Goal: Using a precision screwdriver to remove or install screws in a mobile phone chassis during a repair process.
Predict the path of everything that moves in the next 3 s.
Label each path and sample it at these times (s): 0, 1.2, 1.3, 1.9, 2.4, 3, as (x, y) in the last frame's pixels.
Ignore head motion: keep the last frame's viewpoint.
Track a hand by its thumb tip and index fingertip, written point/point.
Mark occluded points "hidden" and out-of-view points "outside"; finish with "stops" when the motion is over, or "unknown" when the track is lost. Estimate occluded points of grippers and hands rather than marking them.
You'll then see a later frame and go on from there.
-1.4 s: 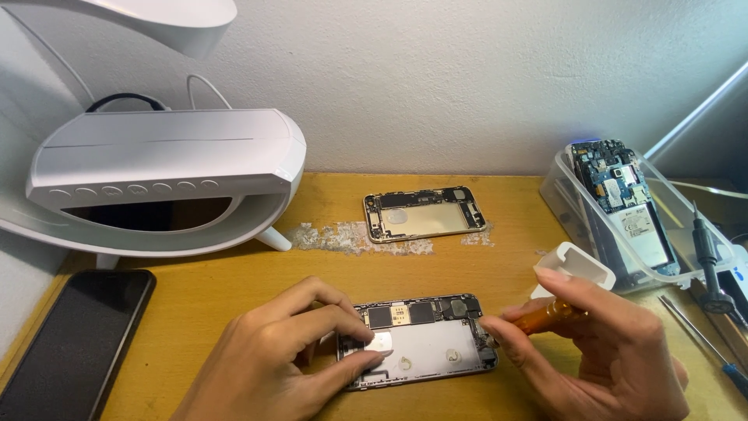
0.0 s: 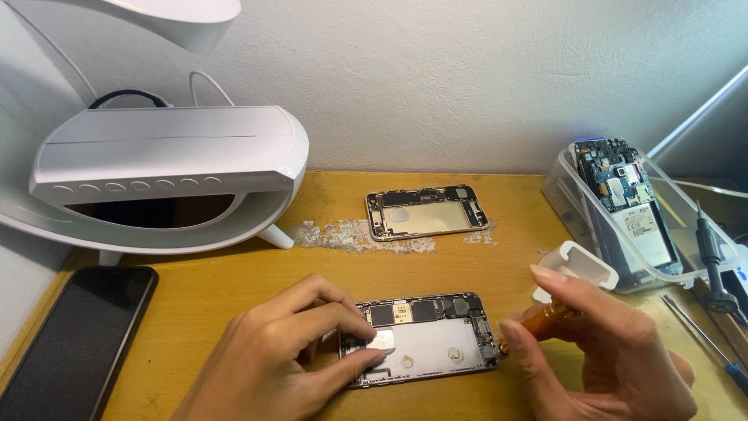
open silver phone chassis: (420, 338) (419, 338) (419, 337) (414, 336) (408, 336) (408, 324)
orange precision screwdriver: (541, 322) (538, 337) (538, 334) (526, 298) (528, 306) (528, 316)
left hand: (379, 356)/(368, 338) (379, 357)/(367, 340) (379, 356)/(367, 338) (390, 395)/(375, 296) (384, 399)/(376, 292) (363, 350)/(372, 305)
right hand: (499, 320)/(551, 269) (479, 345)/(519, 276) (477, 341)/(527, 279) (487, 313)/(542, 244) (481, 328)/(538, 251) (470, 328)/(549, 268)

